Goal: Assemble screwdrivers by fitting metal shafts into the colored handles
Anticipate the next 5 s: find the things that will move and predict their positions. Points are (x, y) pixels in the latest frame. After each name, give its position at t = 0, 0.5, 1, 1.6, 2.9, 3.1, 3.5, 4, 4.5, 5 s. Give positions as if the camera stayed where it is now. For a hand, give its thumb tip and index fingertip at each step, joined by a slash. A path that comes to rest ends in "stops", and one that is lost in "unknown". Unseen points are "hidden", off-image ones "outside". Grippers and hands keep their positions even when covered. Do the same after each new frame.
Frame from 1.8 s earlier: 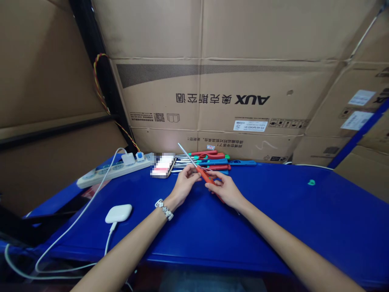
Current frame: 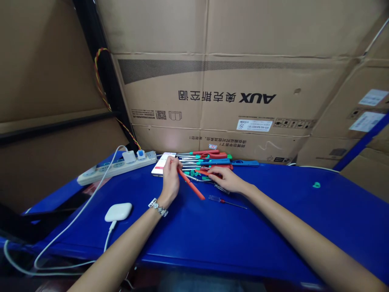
red lighter casing half: (191, 185) (186, 193) (196, 190) (208, 185) (243, 158) (246, 159) (244, 164) (255, 171) stops
red lighter casing half: (206, 173) (207, 170) (211, 165) (220, 165) (246, 156) (247, 158) (248, 161) (251, 166) stops
left hand: (180, 157)/(179, 167) (197, 167)/(191, 171) (211, 181)/(211, 183) (206, 150)/(204, 163) (237, 166)/(238, 164) (238, 166)/(239, 163) (223, 171)/(225, 172) (201, 174)/(203, 175) (196, 169)/(198, 167) (197, 174)/(197, 171)
right hand: (208, 175)/(206, 178) (210, 173)/(209, 179) (215, 168)/(210, 169) (221, 170)/(218, 171) (245, 161)/(240, 155) (245, 164)/(244, 157) (244, 168)/(242, 161) (220, 166)/(217, 161) (215, 164)/(212, 159) (221, 162)/(216, 158)

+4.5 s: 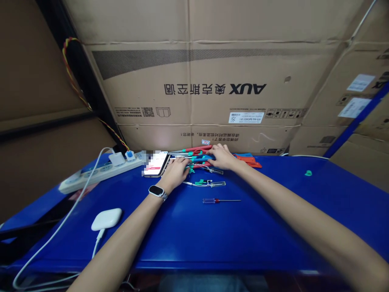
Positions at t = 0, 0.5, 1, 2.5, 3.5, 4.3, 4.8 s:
blue long-neck lighter: (201, 159) (204, 157) (205, 172) (218, 194) (218, 206) (229, 195) (217, 192)
small green collar cap: hidden (196, 157) (194, 172) (197, 165) hidden (186, 175) hidden
left hand: (189, 167)/(191, 164) (190, 172)/(190, 169) (198, 175)/(200, 170) (199, 163)/(199, 170) (177, 151)/(179, 163) (188, 180)/(188, 172) (207, 172)/(207, 171)
right hand: (208, 160)/(206, 155) (214, 158)/(209, 153) (216, 177)/(211, 169) (199, 170)/(196, 177) (195, 178)/(197, 188) (211, 169)/(208, 174) (205, 173)/(200, 161)

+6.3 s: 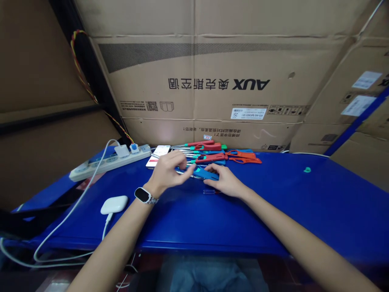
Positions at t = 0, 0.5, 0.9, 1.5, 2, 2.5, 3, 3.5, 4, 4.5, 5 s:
blue long-neck lighter: (202, 174) (198, 169) (197, 175) (203, 187) (203, 186) (204, 186) (196, 196) stops
small clear-handled screwdriver: (216, 192) (217, 192) (217, 175) (222, 165) (218, 167) (215, 168) stops
left hand: (194, 166)/(185, 170) (193, 175)/(194, 167) (194, 182)/(193, 174) (208, 195)/(206, 182) (211, 191)/(210, 184) (211, 185)/(212, 177) (224, 158)/(226, 159) (222, 161)/(223, 159) (220, 160)/(225, 158) (225, 161)/(214, 161) (222, 161)/(223, 162)
right hand: (204, 181)/(204, 174) (219, 185)/(217, 174) (217, 178)/(218, 176) (219, 160)/(225, 160) (215, 165)/(220, 164) (213, 170)/(217, 165) (215, 170)/(214, 162) (209, 170)/(217, 167) (212, 169)/(217, 170) (210, 167)/(219, 168) (212, 170)/(211, 166)

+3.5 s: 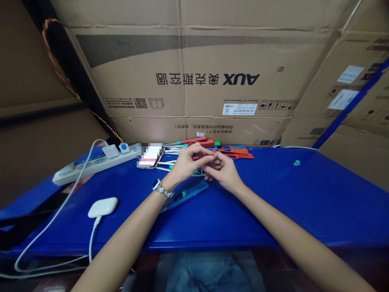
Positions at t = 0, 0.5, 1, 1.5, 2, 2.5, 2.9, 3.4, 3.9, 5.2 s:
left hand: (213, 158)/(214, 155) (210, 157)/(216, 154) (216, 157)/(205, 158) (212, 157)/(214, 158) (213, 156)/(210, 155) (213, 156)/(216, 160) (215, 157)/(206, 159) (213, 157)/(208, 158) (211, 156)/(210, 158) (211, 156)/(206, 155)
right hand: (200, 167)/(209, 164) (203, 166)/(209, 167) (201, 165)/(211, 164) (203, 167)/(202, 163) (204, 166)/(203, 167) (203, 168)/(200, 169) (199, 165)/(202, 163) (202, 167)/(201, 161) (202, 166)/(201, 164) (202, 164)/(207, 164)

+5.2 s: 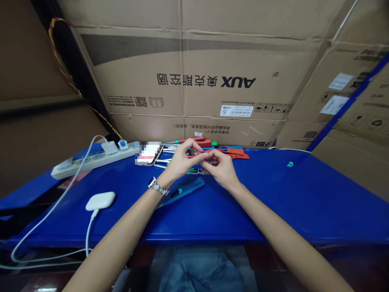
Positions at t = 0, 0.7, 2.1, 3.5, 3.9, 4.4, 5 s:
small clear-handled screwdriver: (202, 165) (201, 164) (201, 164) (201, 165) (211, 154) (216, 184) (211, 180)
left hand: (207, 154)/(203, 153) (206, 153)/(208, 152) (208, 156)/(202, 153) (206, 155)/(201, 154) (200, 165)/(199, 168) (199, 181)/(200, 182) (198, 180)/(200, 180)
right hand: (198, 161)/(204, 162) (200, 161)/(197, 163) (197, 162)/(203, 163) (197, 164)/(199, 160) (209, 154)/(209, 156) (207, 181)/(212, 180) (201, 187)/(200, 177)

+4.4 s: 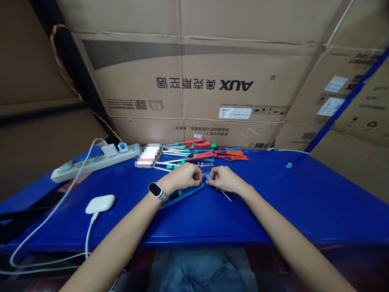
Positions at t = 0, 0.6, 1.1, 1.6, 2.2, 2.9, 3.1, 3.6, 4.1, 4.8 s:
blue long-neck lighter: (184, 193) (183, 191) (194, 169) (213, 182) (208, 186) (209, 184) (209, 185) (208, 184) (210, 177) (209, 161)
small clear-handled screwdriver: (216, 186) (205, 180) stops
left hand: (198, 182)/(200, 183) (198, 182)/(199, 182) (190, 149)/(189, 153) (201, 158)/(199, 163) (203, 161)/(198, 167) (202, 162)/(201, 166) (201, 161)/(196, 166) (201, 158)/(196, 166) (187, 152)/(185, 158) (193, 169)/(195, 158)
right hand: (207, 183)/(211, 181) (201, 188)/(200, 179) (209, 164)/(211, 159) unknown

